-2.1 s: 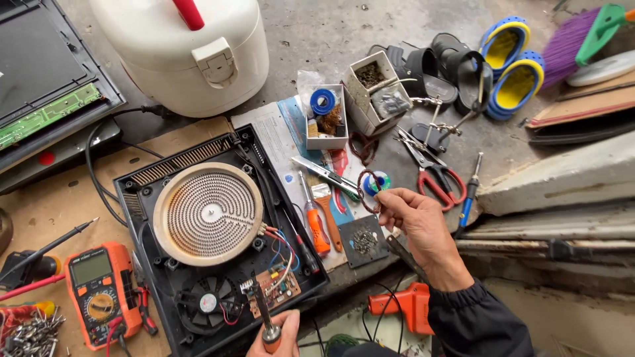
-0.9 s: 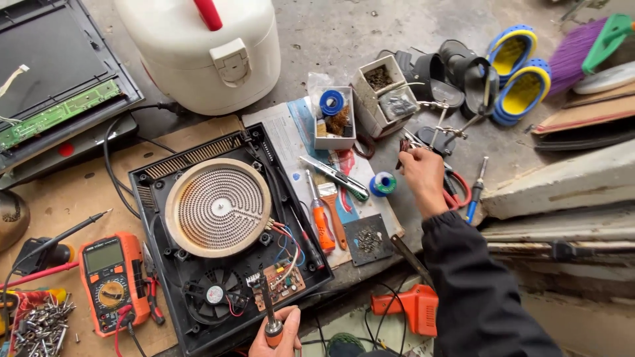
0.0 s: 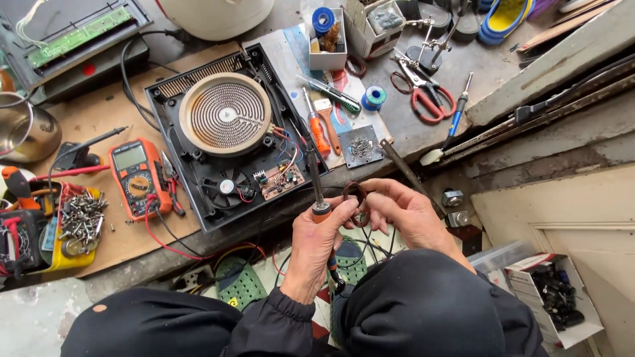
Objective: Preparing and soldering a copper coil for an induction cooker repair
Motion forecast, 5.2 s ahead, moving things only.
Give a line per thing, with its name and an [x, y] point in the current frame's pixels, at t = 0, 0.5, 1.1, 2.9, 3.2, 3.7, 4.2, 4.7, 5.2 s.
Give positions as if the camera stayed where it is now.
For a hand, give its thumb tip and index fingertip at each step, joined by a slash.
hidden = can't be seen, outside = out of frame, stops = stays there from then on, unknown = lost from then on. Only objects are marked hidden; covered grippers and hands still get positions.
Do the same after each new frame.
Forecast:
orange-handled soldering iron: [320, 207] [311, 212] [309, 213] hidden [293, 216] [275, 174] [292, 211] [292, 222] [303, 225]
thick copper wire coil: [355, 65] [355, 65] [355, 65] [359, 66] [354, 69] [316, 157] [331, 207] [330, 211] [334, 223]
thin copper wire coil: [354, 203] [353, 212] [349, 209] hidden [399, 74] stops
left hand: [354, 202]/[352, 197] [337, 200]/[347, 202] [336, 203]/[345, 207] unknown
right hand: [369, 200]/[361, 189] [362, 199]/[356, 198] [348, 201]/[341, 202] [365, 65]/[366, 73] [356, 74]/[359, 79] [322, 152]/[326, 161] [343, 196]/[340, 205] [349, 209]/[342, 199] [347, 215]/[344, 205]

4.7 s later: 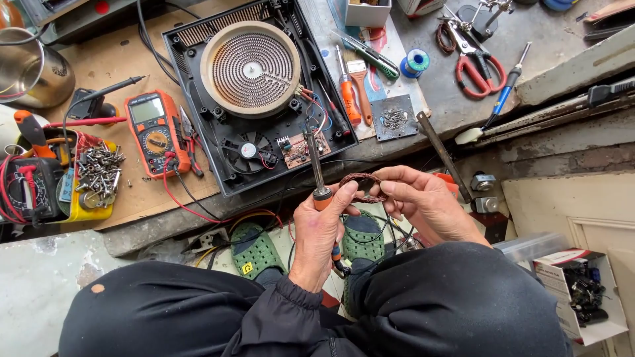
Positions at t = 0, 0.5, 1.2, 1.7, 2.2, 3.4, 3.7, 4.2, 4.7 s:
orange-handled soldering iron: [321, 195] [333, 200] [339, 193] [327, 193] [331, 195] [336, 202] stops
thick copper wire coil: [363, 187] [364, 201] [367, 165] [362, 180] [368, 183] [375, 206] [376, 221] [372, 214] [365, 207]
left hand: [355, 184]/[353, 184] [356, 186]/[364, 195] [370, 188]/[365, 179] [354, 182]/[355, 176] [357, 191]/[356, 186] [366, 203]/[370, 199] [371, 215]/[370, 209] [370, 210]/[365, 201] [366, 206]/[361, 199]
right hand: [383, 186]/[376, 175] [380, 193]/[376, 182] [376, 189]/[369, 183] [388, 173]/[382, 162] [383, 178]/[380, 160] [380, 191]/[374, 192] [378, 199]/[372, 205] [371, 196]/[367, 194] [375, 193]/[369, 187]

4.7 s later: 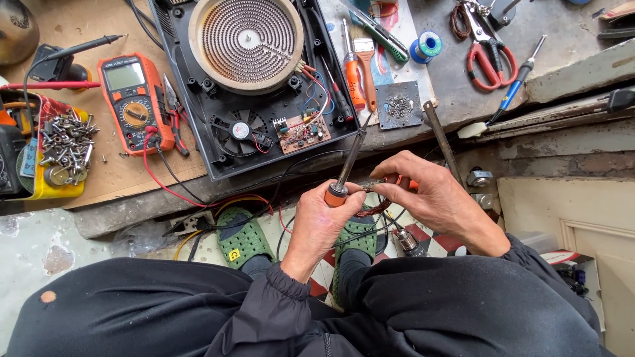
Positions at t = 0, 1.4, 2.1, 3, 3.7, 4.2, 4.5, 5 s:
thick copper wire coil: [371, 199] [363, 190] [373, 182] [376, 185] [378, 189] [371, 191] [374, 191] [379, 190]
left hand: [368, 197]/[363, 188] [356, 189]/[352, 184] [361, 183]/[360, 180] [369, 190]/[367, 190] [369, 193]/[367, 194] [364, 196]/[362, 200] [365, 196]/[363, 198] [368, 192]/[369, 192]
right hand: [379, 183]/[373, 176] [372, 188]/[370, 186] [368, 189]/[371, 173] [376, 187]/[376, 181] [375, 192]/[373, 174] [369, 195]/[359, 178] [371, 194]/[362, 182] [385, 186]/[380, 184]

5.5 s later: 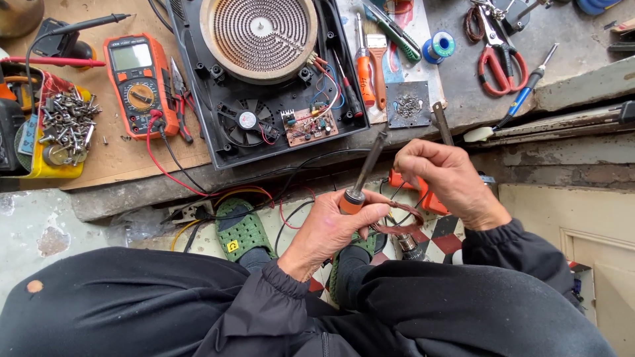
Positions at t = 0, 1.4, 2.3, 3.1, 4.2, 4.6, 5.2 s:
thick copper wire coil: [396, 217] [389, 199] [396, 203] [394, 216] [374, 203] [382, 218] [377, 193]
left hand: [388, 211]/[385, 201] [379, 194]/[378, 188] [387, 195]/[381, 187] [382, 209]/[381, 206] [371, 198]/[374, 196] [378, 210]/[381, 208] [380, 196]/[378, 193]
right hand: [397, 159]/[393, 169] [394, 204]/[391, 199] [384, 195]/[383, 203] [385, 195]/[380, 193] [379, 190]/[390, 200] [383, 199]/[394, 204] [396, 188]/[398, 194]

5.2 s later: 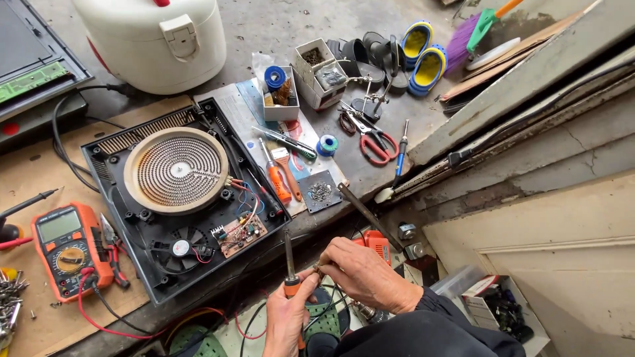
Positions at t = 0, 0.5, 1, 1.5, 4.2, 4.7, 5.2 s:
thick copper wire coil: [311, 275] [316, 255] [315, 256] [316, 258] [279, 302] [240, 310] [220, 310]
left hand: [316, 276]/[316, 274] [313, 270]/[308, 261] [310, 269]/[307, 264] [313, 271]/[312, 266] [261, 299]/[265, 304] [214, 314]/[233, 309] [202, 313]/[216, 306]

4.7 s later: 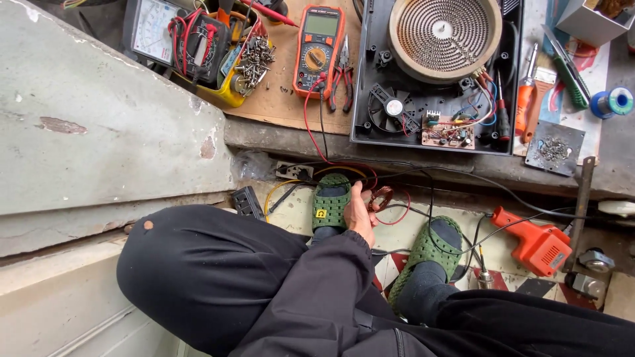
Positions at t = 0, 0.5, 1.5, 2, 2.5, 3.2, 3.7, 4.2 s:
orange-handled soldering iron: hidden hidden [550, 166] [505, 181] [498, 169] [500, 180] stops
thick copper wire coil: [380, 198] [370, 187] [488, 165] [532, 180] [534, 178] [532, 186] [520, 187] [526, 192]
left hand: [363, 185]/[372, 193] [358, 178]/[367, 181] [475, 178]/[473, 162] [529, 205]/[519, 183] [514, 188]/[515, 172] [517, 200]/[507, 185] [510, 202]/[500, 188] [518, 203]/[510, 193]

